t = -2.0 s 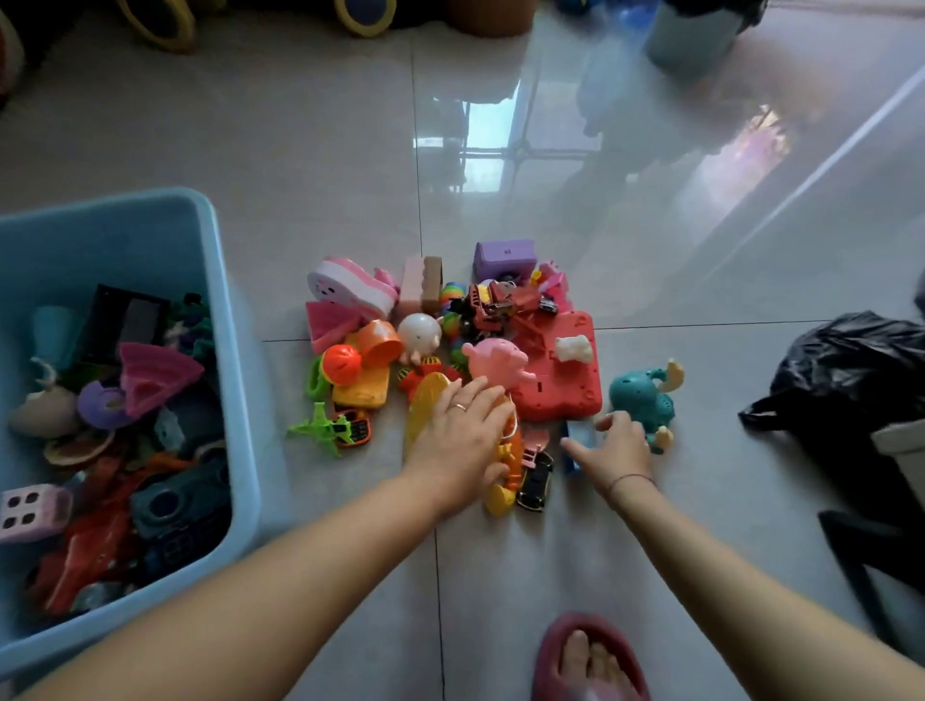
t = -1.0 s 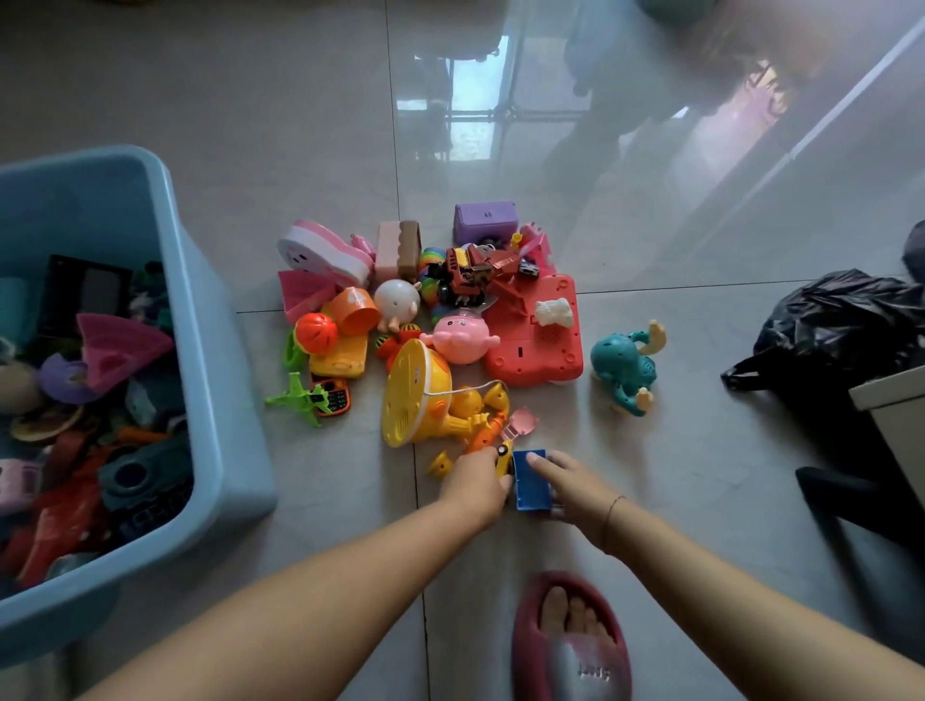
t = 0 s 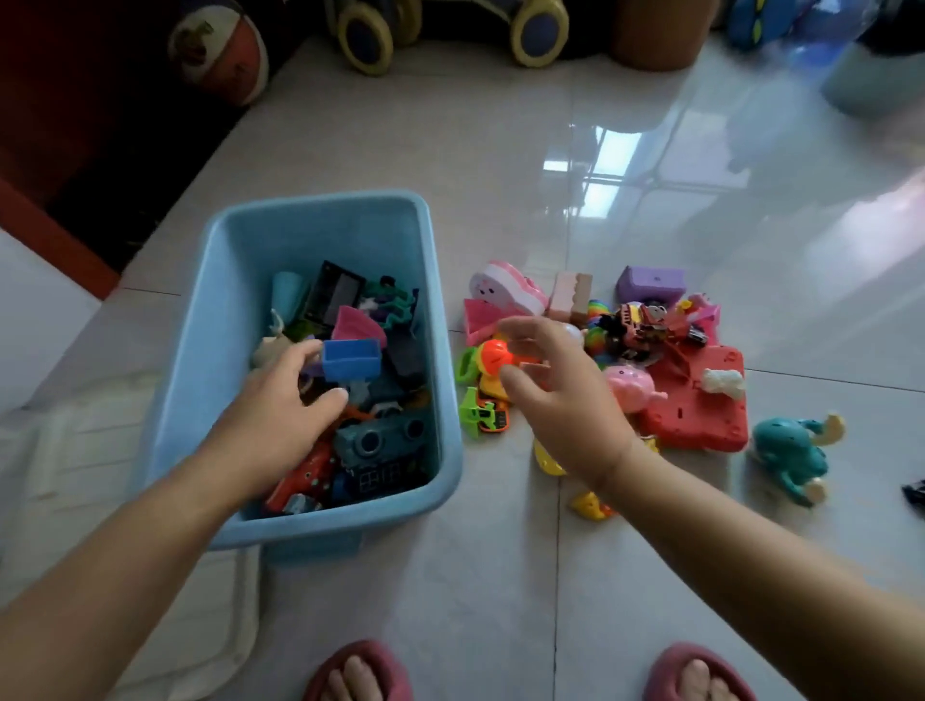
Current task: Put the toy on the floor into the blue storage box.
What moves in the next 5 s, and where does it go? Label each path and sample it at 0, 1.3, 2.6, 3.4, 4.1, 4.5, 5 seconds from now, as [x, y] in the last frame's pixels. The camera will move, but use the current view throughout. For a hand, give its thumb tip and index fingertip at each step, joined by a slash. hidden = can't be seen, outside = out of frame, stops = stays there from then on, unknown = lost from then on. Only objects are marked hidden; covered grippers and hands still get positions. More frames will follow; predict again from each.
lime green plastic toy: [476, 412] [523, 417] [294, 381] stops
large pink pig toy: [630, 387] [628, 381] [341, 286] stops
red and yellow ball rattle with green handle: [491, 357] [491, 357] hidden [523, 298] [305, 397] [294, 452] [294, 452]
orange cup: [531, 339] [531, 339] [531, 339] [560, 309] [371, 341] [405, 377] [405, 377]
left hand: [350, 383]/[330, 339] [549, 426]/[525, 401] [551, 342]/[534, 297] [548, 317]/[527, 300] [300, 428]/[329, 368] [368, 357]/[384, 325] [614, 349]/[598, 307]
right hand: [501, 365]/[492, 327] [628, 357]/[641, 344] [580, 361]/[594, 327] [542, 325]/[559, 287] [376, 349]/[348, 293] [555, 338]/[560, 309] [630, 358]/[651, 298]

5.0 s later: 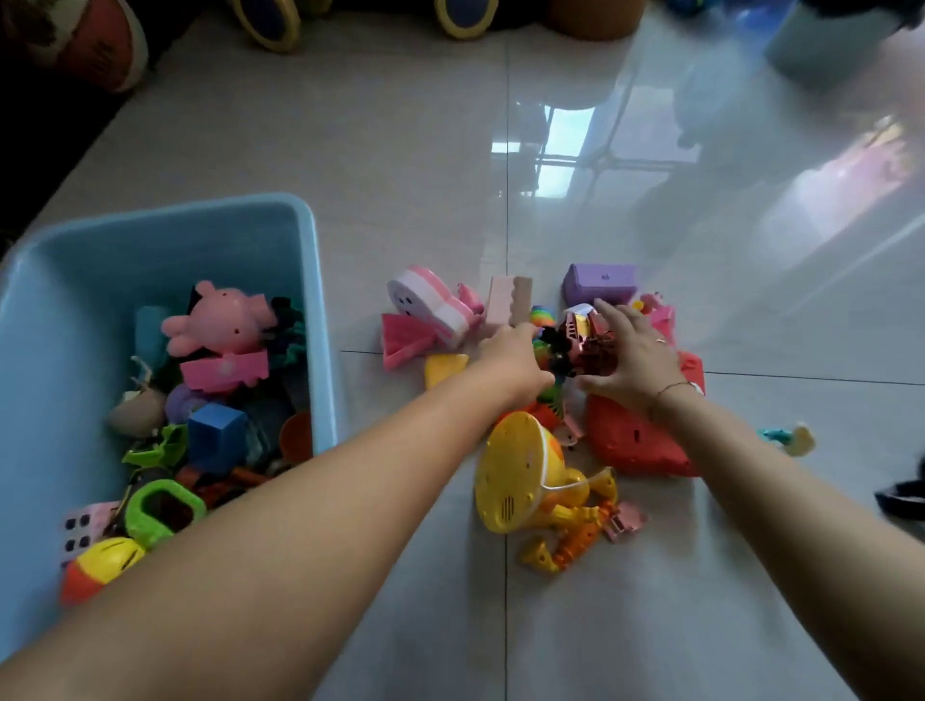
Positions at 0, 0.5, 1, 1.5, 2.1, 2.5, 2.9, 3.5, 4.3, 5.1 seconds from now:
red toy truck: [581, 340] [583, 358] [509, 312] [170, 316] [125, 411] [104, 454] stops
dark red winged toy: [620, 353] [614, 354] [555, 355] [308, 298] [274, 315] stops
white face mask: hidden hidden hidden hidden [372, 446] [372, 446] [375, 436] [445, 379] [170, 436] [198, 431]
round white animal figure: [501, 362] [501, 362] [501, 362] [501, 362] [501, 362] [501, 362] [494, 362] [530, 298] [254, 385] [254, 385]
left hand: [554, 374]/[536, 322] [591, 386]/[583, 337] [520, 333]/[518, 288] [172, 355]/[134, 284] [163, 449]/[129, 391] [532, 460]/[516, 405] [392, 440]/[375, 469] [428, 411]/[437, 414] [81, 462]/[114, 411] [475, 394]/[418, 377]
right hand: [576, 378]/[597, 306] [610, 366]/[600, 361] [542, 334]/[557, 293] [258, 326]/[256, 222] [390, 331]/[383, 307] [471, 398]/[472, 367] [488, 385]/[485, 333] [493, 327]/[534, 261] [300, 403]/[293, 329] [537, 367]/[552, 318]

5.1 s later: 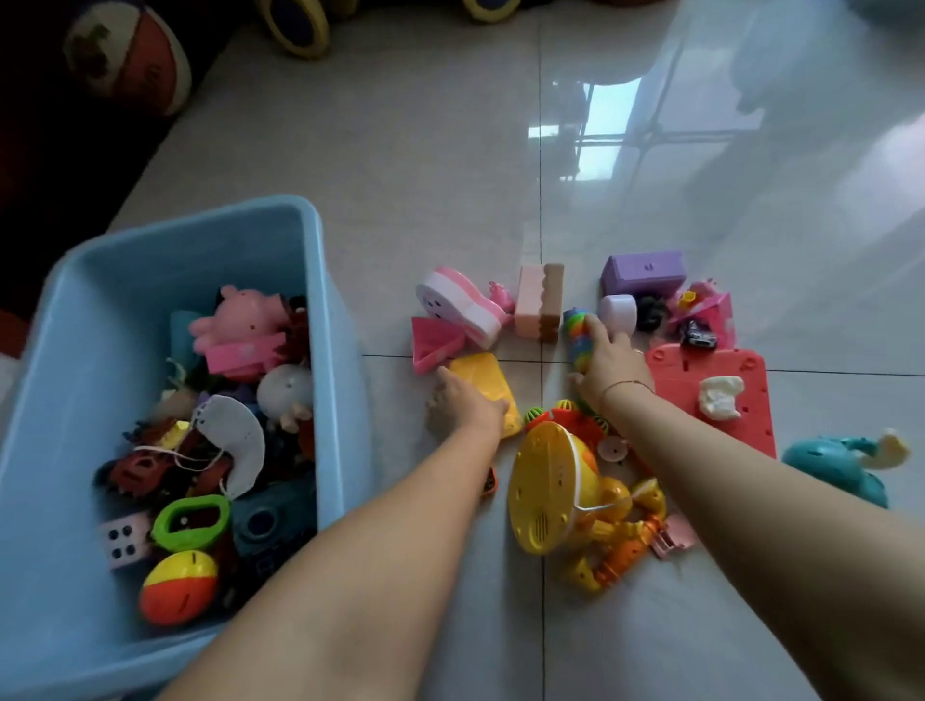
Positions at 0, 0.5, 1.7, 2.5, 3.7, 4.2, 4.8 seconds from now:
flat yellow case: [488, 387] [478, 325] [120, 608] hidden [100, 606] stops
rainbow caterpillar toy: [581, 341] [559, 275] [229, 586] [250, 578] stops
white and pink bunny box: [461, 305] [461, 305] [461, 305] [461, 305] [172, 221] [155, 358] [155, 358]
small cream white toy: [720, 397] [720, 397] [720, 397] [710, 398] [404, 275] [273, 337] [273, 337]
pink triangular tray: [435, 343] [435, 343] [435, 343] [435, 343] [435, 343] [435, 343] [390, 382]
left hand: [508, 398]/[448, 381] [477, 311]/[459, 309] [182, 563]/[206, 533] [579, 407]/[563, 375] [114, 168]/[148, 203] [211, 288]/[163, 254] [438, 426]/[420, 374]
right hand: [574, 369]/[589, 316] [548, 280]/[567, 233] [240, 537]/[212, 544] [688, 415]/[714, 364] [350, 300]/[376, 258] [414, 303]/[430, 255] [538, 338]/[522, 311]

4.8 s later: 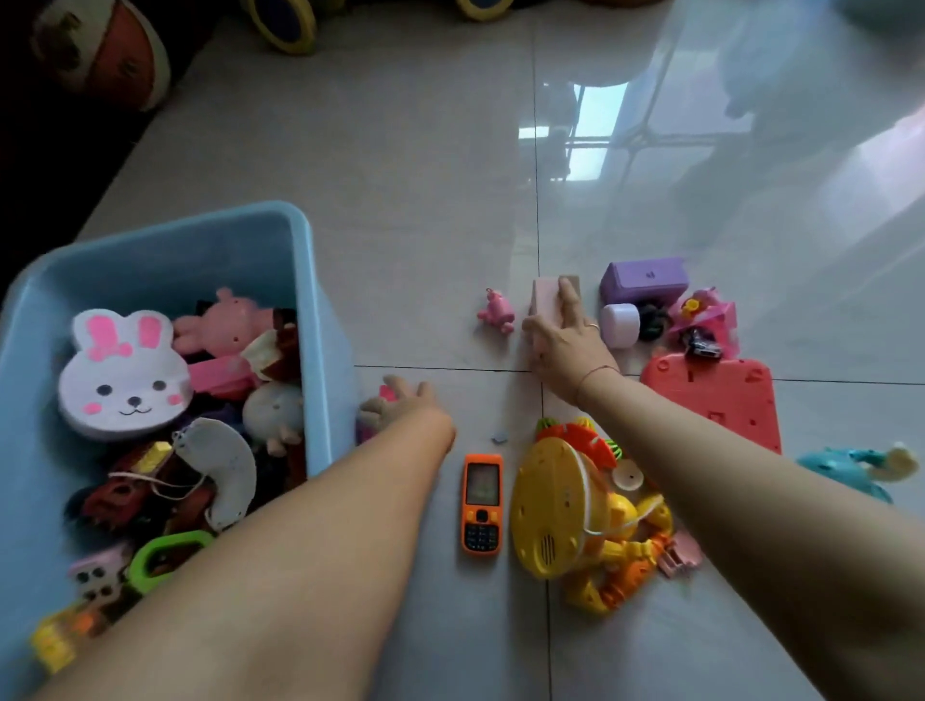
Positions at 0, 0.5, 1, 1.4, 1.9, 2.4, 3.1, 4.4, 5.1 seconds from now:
pink triangular tray: [384, 395] [327, 326] [195, 513] stops
pink and brown toy house: [555, 302] [456, 247] [266, 474] stops
small pink pig figure: [497, 311] [497, 311] [497, 311] [497, 311] [502, 312] [482, 291] [130, 483] stops
pale lavender cylinder: [620, 325] [620, 325] [620, 325] [620, 325] [606, 352] [564, 293] [195, 386] stops
small black toy: [652, 321] [652, 321] [652, 321] [652, 321] [652, 321] [652, 321] [652, 321] [647, 324] [558, 317]
pink triangular tray with black toy car: [707, 335] [707, 335] [707, 335] [707, 335] [707, 335] [707, 335] [707, 335] [700, 329] [661, 313]
left hand: [435, 441]/[415, 386] [387, 338]/[316, 272] [165, 472]/[99, 395] [501, 319]/[473, 251] [507, 351]/[517, 295] [478, 294]/[483, 269] [246, 458]/[228, 333] [644, 355]/[654, 311] [590, 325]/[573, 276]
right hand: [538, 348]/[522, 320] [454, 300]/[446, 228] [242, 481]/[249, 417] [574, 351]/[590, 294] [618, 368]/[600, 332] [532, 310]/[569, 284] [401, 394]/[430, 311] [678, 349]/[717, 299] [664, 349]/[707, 270]

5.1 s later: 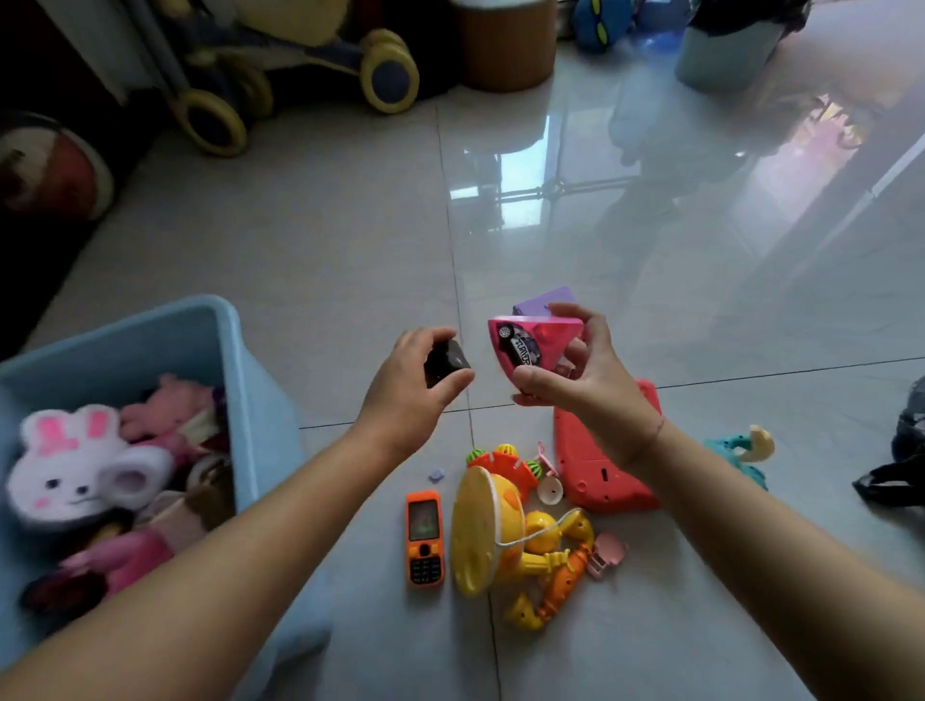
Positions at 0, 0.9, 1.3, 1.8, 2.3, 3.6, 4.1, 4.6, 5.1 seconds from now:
pink triangular tray with black toy car: [532, 347] [129, 501] stops
orange toy mobile phone: [423, 539] [423, 539] [423, 539] [423, 539] [425, 525] [15, 608] stops
teal toy with cream wheels: [737, 458] [737, 458] [737, 458] [737, 458] [716, 476] [49, 659] stops
yellow toy telephone with orange handset: [502, 536] [502, 536] [502, 536] [502, 536] [502, 536] [502, 536] [505, 522] [503, 505] outside
left hand: [470, 365]/[454, 327] [55, 624]/[22, 526] [418, 624]/[364, 478] [449, 586]/[395, 497] [446, 555]/[415, 497] [165, 569]/[143, 491] [531, 541]/[460, 484] [497, 498]/[470, 458] outside
right hand: [516, 377]/[547, 311] [321, 542]/[361, 394] [688, 633]/[740, 480] [675, 553]/[732, 468] [697, 502]/[736, 456] [424, 475]/[434, 398] [557, 586]/[553, 506] [487, 577]/[505, 513] outside

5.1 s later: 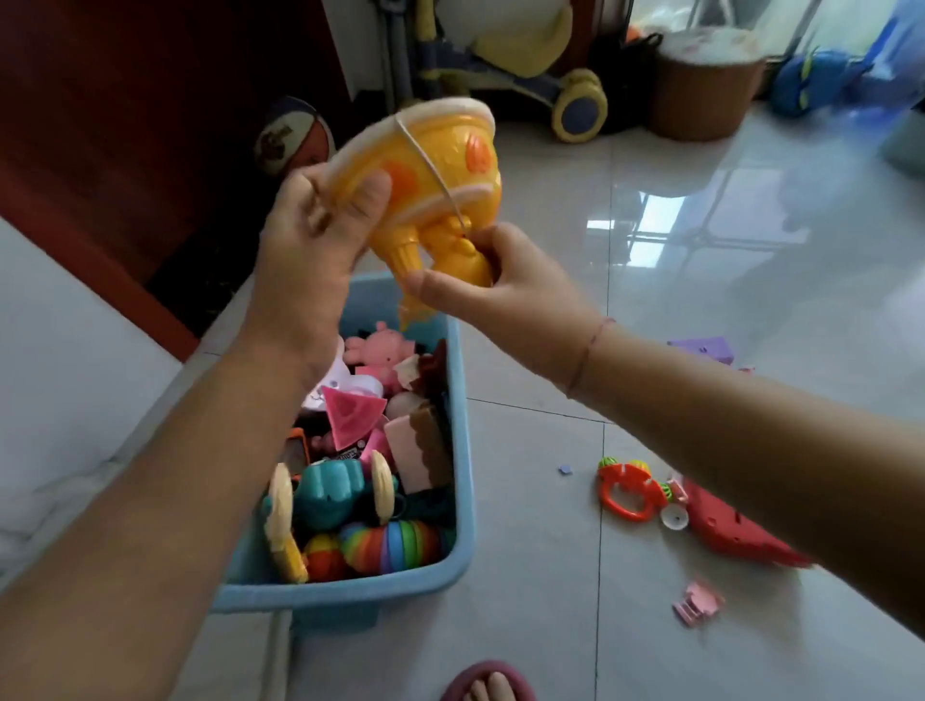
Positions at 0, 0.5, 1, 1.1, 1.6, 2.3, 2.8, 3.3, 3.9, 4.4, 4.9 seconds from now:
yellow toy telephone with orange handset: [422, 191] [372, 296] [396, 330] [397, 329] [399, 316] [408, 327] stops
red ring rattle: [632, 489] [632, 489] [632, 489] [632, 489] [632, 489] [632, 489] [632, 489] [632, 489] [621, 503] [339, 324] [341, 344]
small pink toy chair: [697, 603] [697, 603] [697, 603] [697, 603] [697, 603] [697, 603] [697, 603] [697, 603] [703, 596] [438, 370] [402, 398]
left hand: [382, 173]/[371, 178] [374, 302]/[346, 276] [380, 332]/[359, 303] [377, 336]/[349, 293] [395, 297]/[371, 281] [398, 302]/[377, 290] [398, 317]/[360, 293] [663, 468]/[664, 428] [625, 527]/[619, 517] [359, 363]/[350, 351] [554, 386]/[555, 357]
right hand: [402, 273]/[436, 243] [359, 342]/[371, 353] [395, 382]/[402, 341] [389, 395]/[386, 350] [377, 425]/[389, 399] [380, 428]/[384, 386] [370, 432]/[396, 365] [717, 571]/[716, 523] [688, 599]/[704, 583] [437, 376]/[433, 345] [661, 472]/[660, 426]

